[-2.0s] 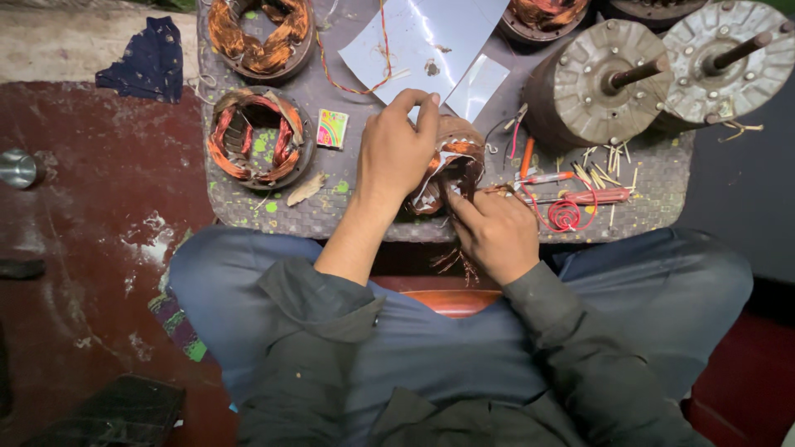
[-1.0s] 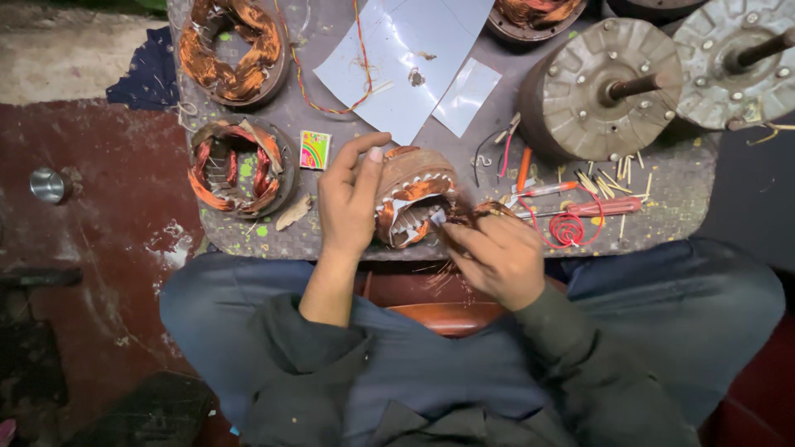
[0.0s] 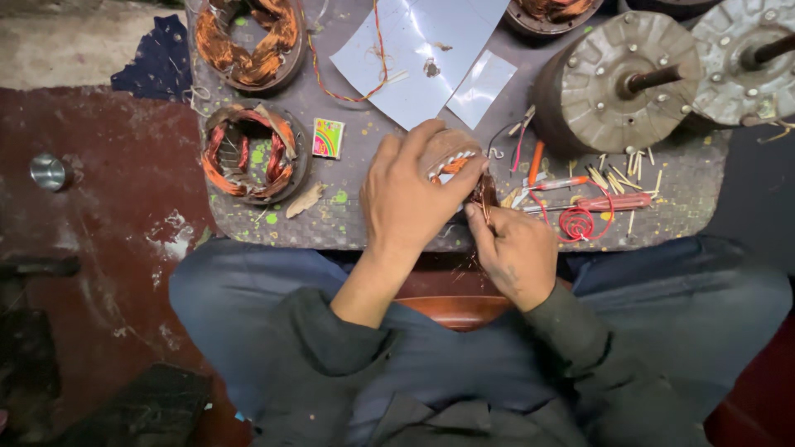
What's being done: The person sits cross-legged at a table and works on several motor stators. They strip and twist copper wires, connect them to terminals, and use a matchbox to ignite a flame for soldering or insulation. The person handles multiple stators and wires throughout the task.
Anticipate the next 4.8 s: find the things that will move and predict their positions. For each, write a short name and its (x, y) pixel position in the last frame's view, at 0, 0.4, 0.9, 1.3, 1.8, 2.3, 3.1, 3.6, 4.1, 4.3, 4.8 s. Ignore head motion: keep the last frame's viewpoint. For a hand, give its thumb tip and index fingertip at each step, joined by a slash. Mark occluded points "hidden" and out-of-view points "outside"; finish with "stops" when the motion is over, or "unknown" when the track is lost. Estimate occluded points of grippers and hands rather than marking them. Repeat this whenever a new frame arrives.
round motor stator with copper windings: (447, 168) (447, 165) (453, 170) (450, 162) (452, 172) (448, 169) (438, 176) (429, 180) (408, 167) (404, 167) (396, 161)
bundle of scrap copper wire: (489, 217) (550, 239) (475, 244) (513, 250) (468, 255) (514, 295) (633, 240) (621, 236) (658, 239) (691, 242) (721, 242)
left hand: (479, 165)/(436, 123) (473, 159)/(437, 121) (477, 165)/(441, 125) (474, 160)/(437, 119) (484, 167)/(442, 128) (477, 159)/(434, 125) (448, 144)/(403, 116) (421, 139)/(393, 126) (392, 121)/(372, 113) (399, 124)/(365, 104) (453, 190)/(446, 183)
right hand: (468, 212)/(485, 231) (589, 258)/(587, 250) (473, 213)/(493, 224) (545, 243)/(556, 235) (467, 212)/(460, 220) (517, 269)/(509, 286) (645, 236)/(624, 242) (605, 237)/(598, 226) (646, 242)/(621, 237) (672, 247)/(645, 239) (731, 245)/(682, 243)

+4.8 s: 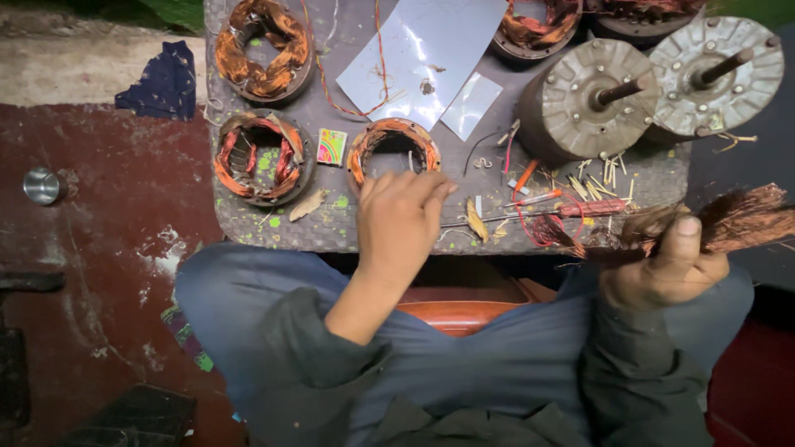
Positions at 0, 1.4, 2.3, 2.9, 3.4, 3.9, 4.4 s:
bundle of scrap copper wire: (683, 226) (524, 253) (481, 226) (488, 220) hidden hidden hidden
left hand: (447, 187)/(440, 181) (474, 190)/(502, 178) (462, 181)/(493, 159) (470, 193)/(506, 172) (504, 217)/(534, 204) (446, 190)/(511, 197) (444, 191)/(501, 167)
right hand: (692, 227)/(651, 231) (572, 264)/(585, 193) (481, 243)/(479, 244) (492, 216)/(483, 178) (481, 266)/(471, 222) (456, 303)/(446, 255) (473, 283)/(464, 240)

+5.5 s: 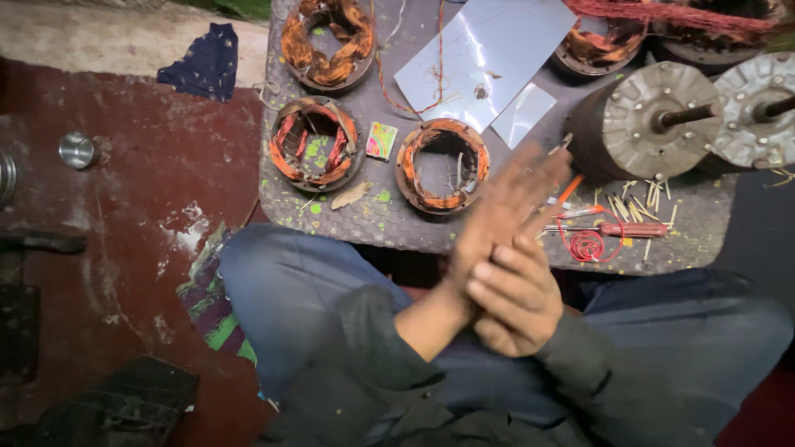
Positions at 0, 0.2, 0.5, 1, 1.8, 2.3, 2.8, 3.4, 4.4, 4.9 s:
bundle of scrap copper wire: hidden (545, 243) (525, 258) (525, 246) (527, 227) (504, 258) (516, 247) (529, 234) (553, 208) outside
left hand: (490, 189)/(540, 150) (552, 240)/(580, 215) (517, 211)/(549, 221) (547, 241)/(567, 248) (498, 194)/(542, 200) (468, 200)/(521, 174) (518, 215)/(549, 211) (525, 196)/(537, 206) (564, 189)/(563, 159) (33, 422)/(38, 435)
right hand: (497, 307)/(492, 268) (557, 272)/(549, 214) (525, 279)/(525, 230) (485, 304)/(471, 270) (558, 265)/(539, 285) (514, 257)/(504, 220) (532, 242)/(535, 196) (551, 226)/(541, 191) (504, 199)/(495, 171) unknown

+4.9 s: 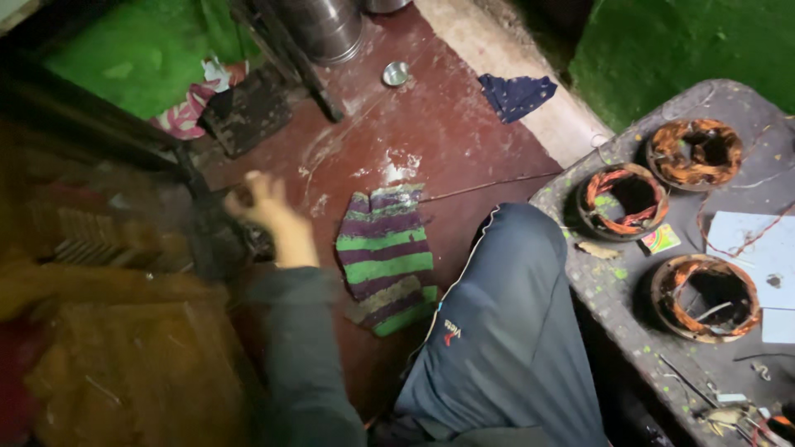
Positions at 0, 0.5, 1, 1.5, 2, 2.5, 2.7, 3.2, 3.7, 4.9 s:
round motor stator with copper windings: (704, 298) (704, 298) (704, 298) (709, 339) (754, 335) (780, 338) (781, 336) (761, 333) (742, 325) (731, 327)
thin white insulation strip: (713, 310) (713, 310) (713, 310) (713, 310) (713, 310) (713, 310) (721, 348) outside outside outside
left hand: (262, 178)/(248, 187) (392, 214)/(387, 230) outside (783, 356)/outside (704, 356)/(738, 344) (761, 369)/(768, 366) (764, 369)/(771, 358) (735, 361)/(751, 346) (722, 378)/(735, 366) (683, 346)/(697, 343)

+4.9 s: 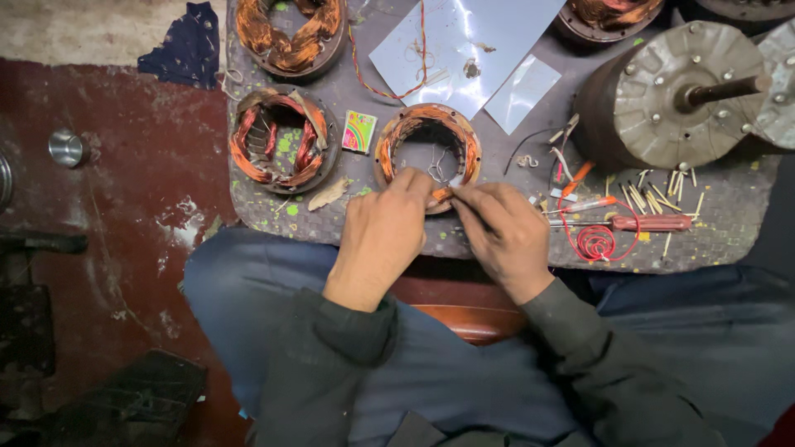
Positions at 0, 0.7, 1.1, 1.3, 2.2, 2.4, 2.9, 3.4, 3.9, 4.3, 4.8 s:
left hand: (415, 204)/(421, 192) (428, 199)/(426, 191) (433, 189)/(432, 172) (454, 185)/(451, 157) (439, 159)/(440, 149) (436, 156)/(437, 146) (434, 153)/(434, 142) (428, 156)/(425, 147) (425, 159)/(426, 152) (453, 200)/(459, 191) (488, 160)/(474, 127)
right hand: (458, 203)/(460, 190) (457, 215)/(465, 214) (519, 185)/(524, 175) (527, 168)/(533, 142) (482, 179)/(481, 151) (479, 179)/(478, 156) (482, 170)/(489, 157) (479, 162)/(479, 167) (476, 174)/(480, 160) (535, 148)/(521, 145) (549, 137)/(533, 132)

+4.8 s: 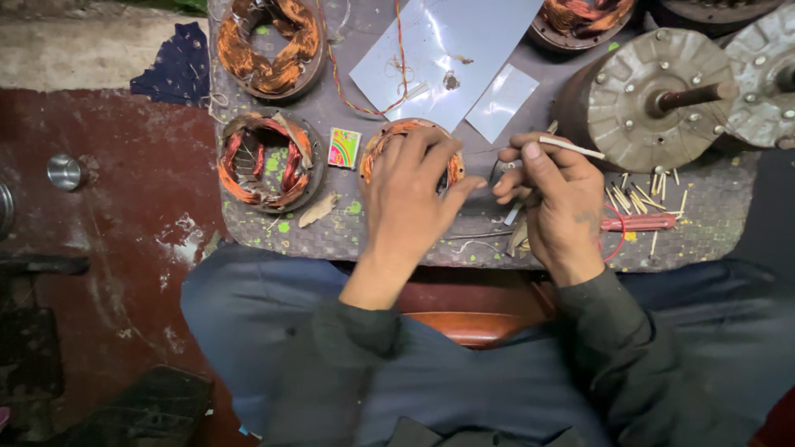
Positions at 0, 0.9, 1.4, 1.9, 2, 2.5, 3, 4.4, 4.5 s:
round motor stator with copper windings: (411, 168) (414, 169) (412, 172) (410, 174) (408, 176) (436, 177) (465, 171) (431, 162) (431, 163)
thin white insulation strip: (571, 148) (562, 162) (563, 162) hidden hidden hidden hidden hidden hidden
left hand: (471, 175)/(455, 143) (445, 159)/(448, 153) (369, 141)/(375, 137) (384, 157)/(362, 141) (388, 158)/(365, 140) (377, 163)/(382, 144) (422, 174)/(413, 146) (375, 139)/(384, 129) (375, 138)/(384, 129)
right hand: (533, 148)/(517, 142) (559, 161)/(547, 150) (560, 159)/(551, 149) (500, 201)/(498, 185) (466, 208)/(457, 185) (493, 190)/(494, 171) (511, 182)/(510, 161) (492, 191)/(488, 176) (492, 191)/(488, 176)

